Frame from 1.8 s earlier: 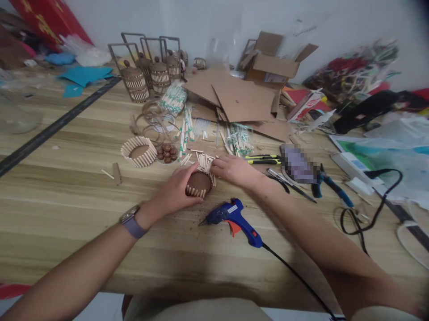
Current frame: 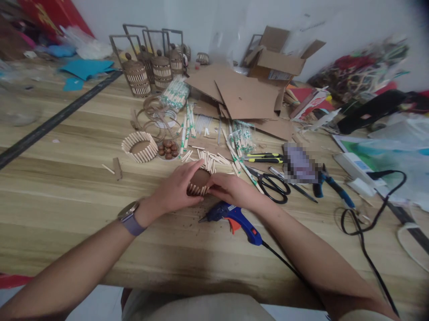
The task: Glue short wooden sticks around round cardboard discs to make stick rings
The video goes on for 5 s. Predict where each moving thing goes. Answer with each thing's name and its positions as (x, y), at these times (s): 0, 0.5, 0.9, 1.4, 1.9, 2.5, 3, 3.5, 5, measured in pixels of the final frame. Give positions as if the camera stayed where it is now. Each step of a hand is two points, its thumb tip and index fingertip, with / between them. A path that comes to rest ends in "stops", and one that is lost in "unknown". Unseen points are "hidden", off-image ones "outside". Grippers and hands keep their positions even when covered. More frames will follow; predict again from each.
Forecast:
blue hot glue gun: (233, 214) (233, 214) (233, 214) (234, 212) (256, 196) (248, 194) (242, 199) (240, 201) (247, 194)
right hand: (209, 191)/(207, 193) (208, 190)/(208, 193) (208, 189)/(207, 191) (240, 231)/(249, 227) (250, 220)/(249, 212) (234, 202)/(232, 200) (232, 206)/(227, 203) (230, 207)/(228, 207) (234, 199)/(238, 199)

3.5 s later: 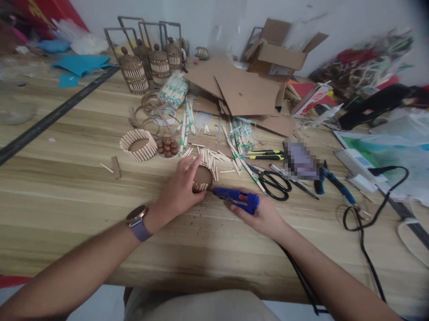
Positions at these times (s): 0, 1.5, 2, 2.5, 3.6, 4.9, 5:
blue hot glue gun: (241, 199) (249, 192) (241, 211) (236, 212) stops
short wooden stick: (227, 171) (227, 171) (227, 171) (225, 172) (210, 186) (209, 187) hidden
right hand: (231, 205)/(229, 205) (235, 197)/(239, 197) (238, 228)/(240, 217) (229, 174)/(224, 171) (212, 188)/(209, 188) (211, 188)/(210, 177) (219, 184)/(223, 183)

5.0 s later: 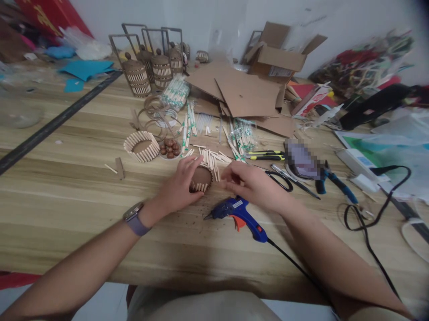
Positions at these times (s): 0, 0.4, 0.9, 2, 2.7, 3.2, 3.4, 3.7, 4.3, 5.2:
blue hot glue gun: (237, 210) (239, 210) (251, 186) (243, 199) (241, 201) (241, 201) (241, 202) (251, 196) (240, 212) (240, 212)
right hand: (221, 184)/(224, 183) (242, 227)/(250, 219) (253, 205)/(258, 196) (232, 206)/(228, 204) (229, 206)/(227, 206) (229, 207)/(228, 207) (229, 206)/(229, 207) (239, 206)/(239, 205) (238, 181)/(234, 179) (228, 180)/(226, 183)

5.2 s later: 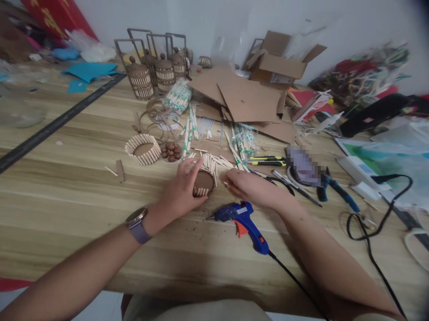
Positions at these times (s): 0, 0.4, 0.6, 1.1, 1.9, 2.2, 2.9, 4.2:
blue hot glue gun: (241, 216) (241, 216) (241, 216) (241, 216) (241, 216) (241, 216) (242, 216) (244, 205)
short wooden stick: (225, 183) (213, 195) (211, 193) (211, 191) (211, 192) (209, 192) hidden hidden
right hand: (229, 185)/(226, 188) (215, 194)/(213, 195) (213, 193)/(211, 194) (213, 193)/(211, 195) (213, 192)/(212, 195) (214, 191)/(209, 183) (251, 232)/(254, 228) (232, 212)/(227, 209)

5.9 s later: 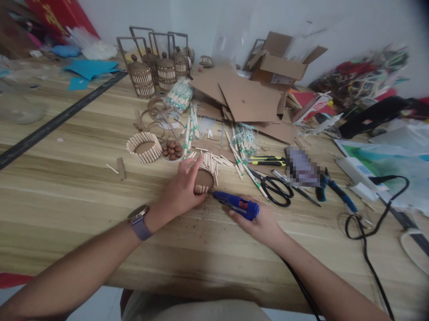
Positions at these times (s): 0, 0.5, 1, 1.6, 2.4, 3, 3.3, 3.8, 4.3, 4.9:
blue hot glue gun: (242, 205) (254, 198) (248, 207) (240, 216) (240, 216) (240, 216) (240, 216) (240, 216) (240, 215) (242, 208)
right hand: (228, 210)/(227, 211) (242, 206)/(240, 206) unknown

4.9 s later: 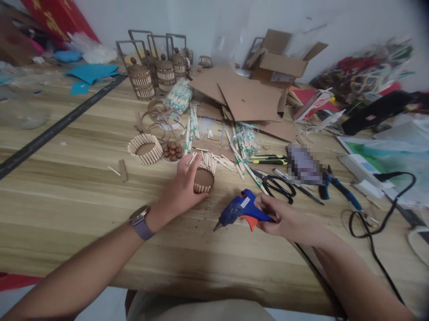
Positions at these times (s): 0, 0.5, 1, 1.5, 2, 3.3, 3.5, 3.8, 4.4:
blue hot glue gun: (244, 208) (254, 186) (252, 186) (253, 190) (245, 196) (241, 199) stops
left hand: (205, 193)/(202, 154) (210, 200)/(199, 152) (183, 166)/(186, 165) (205, 192)/(201, 156) stops
right hand: (258, 223)/(261, 215) (244, 201)/(243, 200) (243, 198)/(241, 199) (240, 199)/(241, 203) (233, 204)/(230, 204) stops

